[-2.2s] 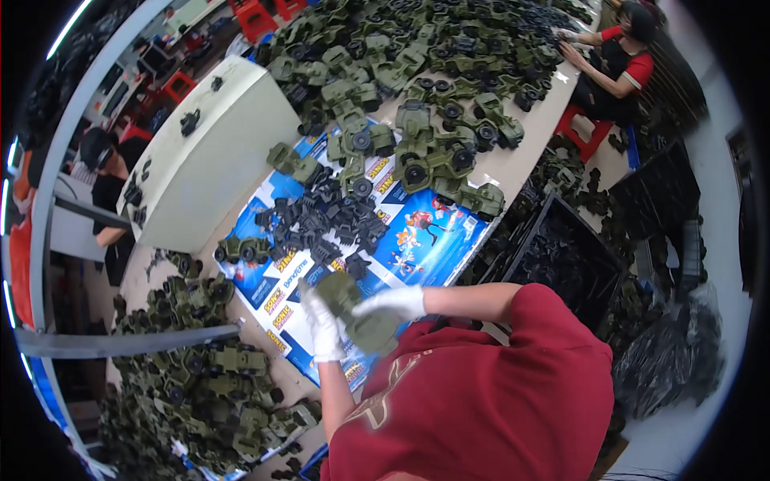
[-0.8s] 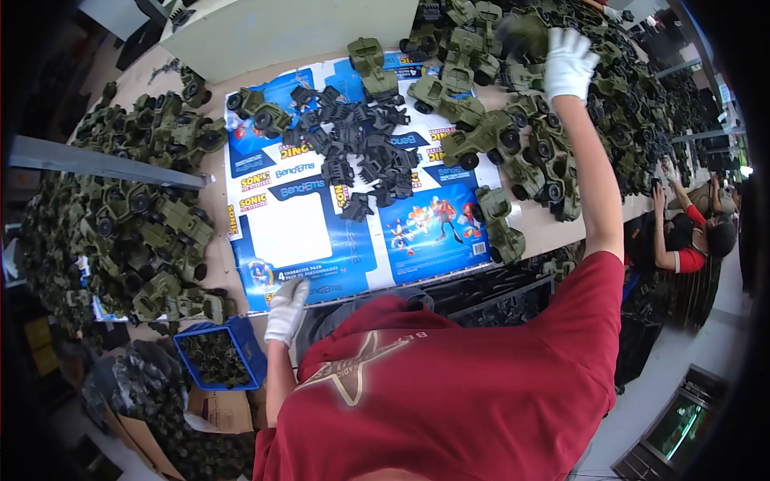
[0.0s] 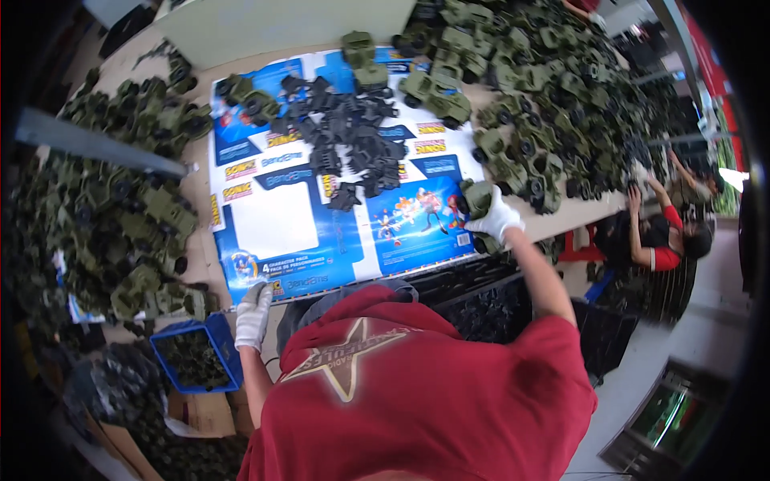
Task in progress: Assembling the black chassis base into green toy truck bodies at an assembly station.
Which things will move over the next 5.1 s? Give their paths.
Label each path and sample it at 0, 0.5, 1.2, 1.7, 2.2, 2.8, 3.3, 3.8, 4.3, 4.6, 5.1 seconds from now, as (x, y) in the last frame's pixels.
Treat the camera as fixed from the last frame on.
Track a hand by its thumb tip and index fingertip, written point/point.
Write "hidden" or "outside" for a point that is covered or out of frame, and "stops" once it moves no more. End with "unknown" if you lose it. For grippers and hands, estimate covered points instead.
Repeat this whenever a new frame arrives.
green toy truck: (183, 299) (182, 294) (268, 266) (271, 260) (267, 268) (274, 274) (281, 267) (300, 267) hidden hidden hidden
green toy truck: (137, 286) (137, 286) (137, 286) (137, 286) (137, 286) (137, 286) (137, 286) (137, 286) (189, 262) (234, 261) (232, 272)
black plastic chassis part: hidden hidden (337, 152) (312, 199) (296, 194) (291, 205) (276, 203) hidden hidden hidden hidden
black plastic chassis part: hidden hidden hidden hidden hidden hidden hidden (340, 196) (356, 190) (348, 194) (316, 213)
left hand: (268, 286)/(264, 283) (180, 277)/(171, 286) (286, 269)/(254, 256) (289, 247)/(273, 222) (285, 254)/(284, 215) (287, 255)/(287, 226) (292, 251)/(272, 196) (303, 237)/(290, 206) (210, 273)/(195, 249) (263, 258)/(238, 249) (271, 252)/(262, 226)
right hand: (475, 219)/(495, 190) (546, 123)/(563, 112) (341, 163)/(350, 142) (315, 193)/(307, 186) (307, 200)/(294, 187) (312, 207)/(296, 194) (290, 203)/(281, 200) (312, 227)/(318, 195) (366, 186)/(381, 166) (346, 207)/(354, 176) (324, 219)/(316, 201)

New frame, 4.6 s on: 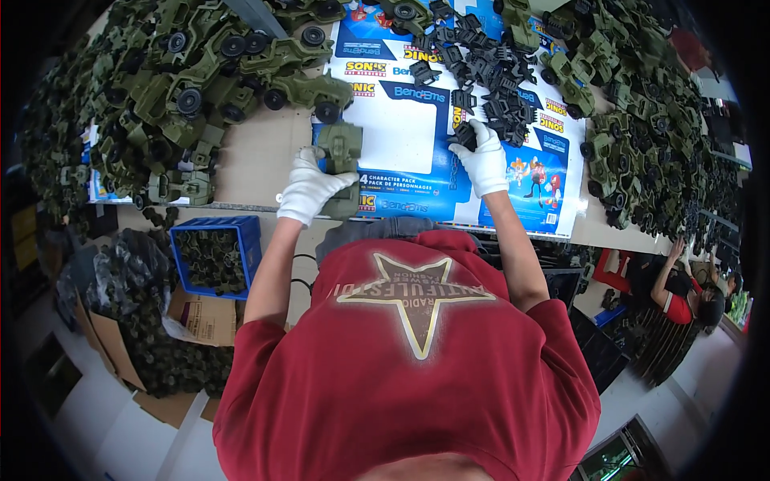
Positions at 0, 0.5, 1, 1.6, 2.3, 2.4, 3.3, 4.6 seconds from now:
green toy truck: (339, 166) (363, 174) (388, 186) (416, 177) (427, 187) (502, 150) hidden hidden
green toy truck: (309, 93) (309, 93) (309, 93) (309, 93) (309, 93) (309, 93) (392, 129) (425, 181)
black plastic chassis part: (464, 136) (427, 143) (429, 128) (432, 112) hidden hidden hidden hidden
black plastic chassis part: hidden hidden hidden hidden (425, 72) (425, 72) (434, 78) (467, 128)
left hand: (351, 174)/(321, 157) (377, 169)/(368, 138) (406, 185)/(400, 148) (434, 170)/(417, 133) (432, 144)/(421, 123) (408, 126)/(392, 107) (387, 162)/(382, 113) (435, 176)/(430, 142)
right hand: (453, 147)/(472, 120) (429, 152)/(427, 131) (452, 139)/(420, 119) (450, 113)/(425, 112) (458, 133)/(460, 120) (535, 126)/(530, 114) (421, 90)/(432, 79) (475, 142)/(451, 120)

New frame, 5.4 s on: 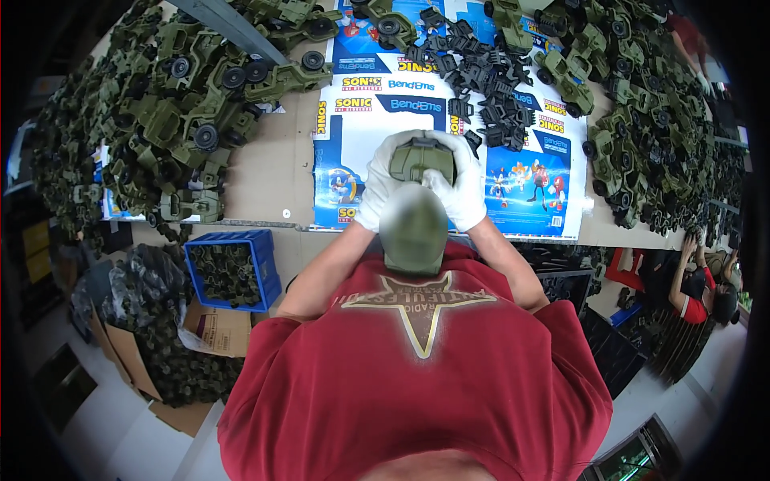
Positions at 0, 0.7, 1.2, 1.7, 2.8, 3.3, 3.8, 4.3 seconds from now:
green toy truck: (386, 23) (377, 3) (397, 75) (383, 160) (418, 206) (434, 194) (436, 197) hidden
black plastic chassis part: hidden (461, 140) (479, 154) (469, 174) (451, 145) (428, 130) (436, 145) hidden
left hand: (433, 180)/(417, 130) (409, 17)/(354, 4) (386, 95)/(391, 84) (390, 147)/(362, 131) (438, 193)/(432, 150) (438, 176)/(410, 115) (438, 172)/(428, 136) (403, 159)/(390, 136)
right hand: (421, 172)/(432, 132) (449, 145)/(471, 136) (472, 156)/(479, 143) (458, 181)/(484, 162) (474, 160)/(448, 134) (447, 133)/(431, 126) (433, 161)/(442, 141) (586, 92)/(610, 94)

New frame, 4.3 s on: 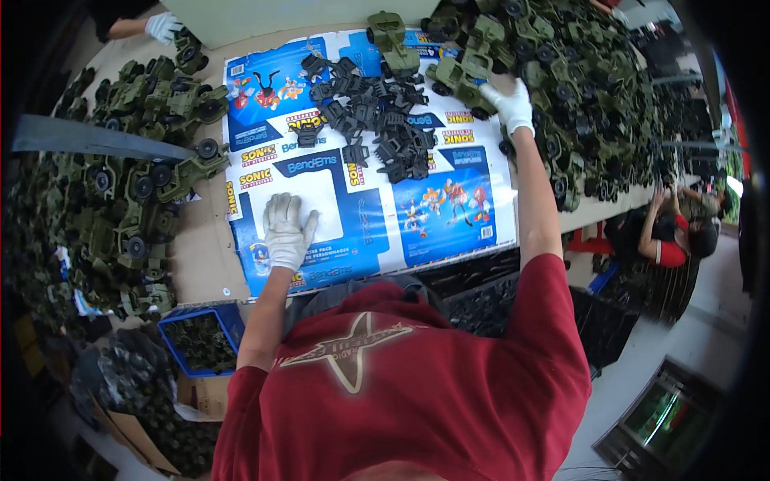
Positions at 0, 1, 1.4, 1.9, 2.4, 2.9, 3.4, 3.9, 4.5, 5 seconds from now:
green toy truck: (393, 43) (427, 47) hidden hidden hidden hidden hidden hidden hidden hidden
green toy truck: hidden hidden hidden (155, 215) (155, 215) (163, 213) (307, 221) (303, 247) (305, 228) (305, 252)
pile of black plastic parts: (375, 114) (375, 114) (375, 114) (372, 125) (402, 189) (394, 211) stops
left hand: (315, 215)/(297, 197) (313, 218)/(299, 203) (313, 215)/(299, 200) (317, 184)/(291, 163) (342, 195)/(330, 172) (168, 242)/(139, 239) (277, 263)/(274, 257) (301, 225)/(265, 221) (314, 245)/(280, 222) (310, 249)/(292, 222)
right hand: (490, 88)/(520, 80) (438, 48)/(445, 46) (509, 44)/(523, 38) (326, 105)/(325, 72) (391, 109)/(399, 82) (376, 142)/(382, 113) (354, 202)/(337, 179) (390, 214)/(389, 196) (393, 187)/(391, 163) (390, 178)/(390, 152)

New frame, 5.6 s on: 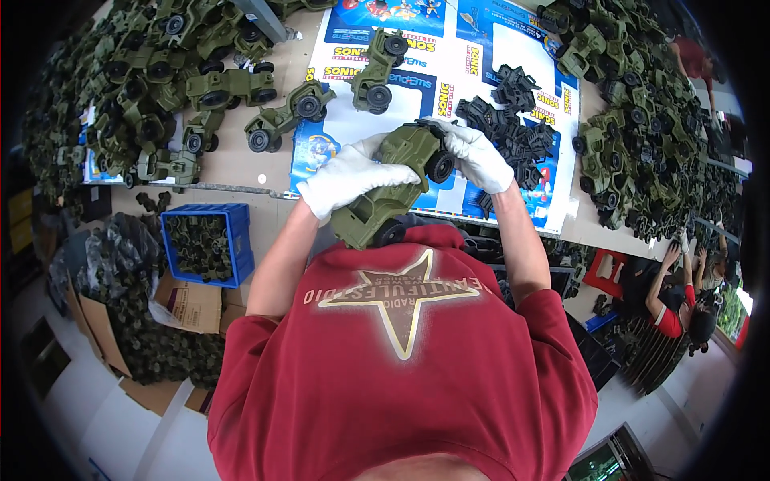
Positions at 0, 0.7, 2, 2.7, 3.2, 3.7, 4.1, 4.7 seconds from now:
green toy truck: (379, 72) (379, 72) (377, 67) (376, 124) (369, 134) (369, 165) (380, 169) (388, 165)
black plastic chassis part: hidden hidden hidden (487, 95) (408, 101) (416, 96) (413, 110) (393, 97)
left hand: (412, 176)/(406, 145) (415, 169)/(408, 139) (389, 71)/(355, 59) (371, 137)/(359, 117) (368, 130)/(336, 115) (391, 157)/(388, 120) (401, 163)/(396, 128) (402, 146)/(379, 75)
right hand: (448, 140)/(425, 124) (448, 138)/(432, 120) (593, 110)/(598, 107) (479, 92)/(484, 85) (418, 115)/(407, 97) (426, 101)/(410, 85) (437, 121)/(411, 104) (416, 92)/(390, 92)

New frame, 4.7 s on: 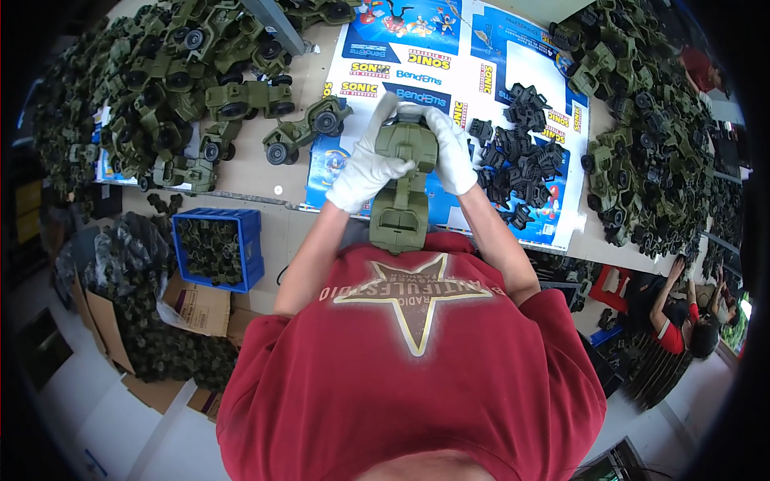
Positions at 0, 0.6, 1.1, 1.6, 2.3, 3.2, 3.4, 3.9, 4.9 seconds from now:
green toy truck: (306, 130) (306, 130) (334, 135) (345, 151) (338, 160) (403, 180) (393, 187) (413, 183) hidden
black plastic chassis part: hidden hidden (455, 148) (446, 153) (442, 116) (428, 120) (410, 121) (418, 113) hidden
left hand: (417, 167)/(396, 96) (412, 146)/(402, 129) (346, 151)/(326, 139) (345, 185)/(338, 158) (350, 139)/(310, 122) (423, 177)/(393, 120) (414, 188)/(384, 104) (429, 164)/(404, 99) (241, 90)/(214, 100)
right hand: (431, 113)/(406, 112) (432, 136)/(435, 125) (449, 151)/(464, 126) (440, 160)/(451, 136) (438, 124)/(437, 111) (454, 124)/(422, 113) (433, 125)/(407, 116) (421, 135)/(421, 106) (556, 110)/(557, 100)

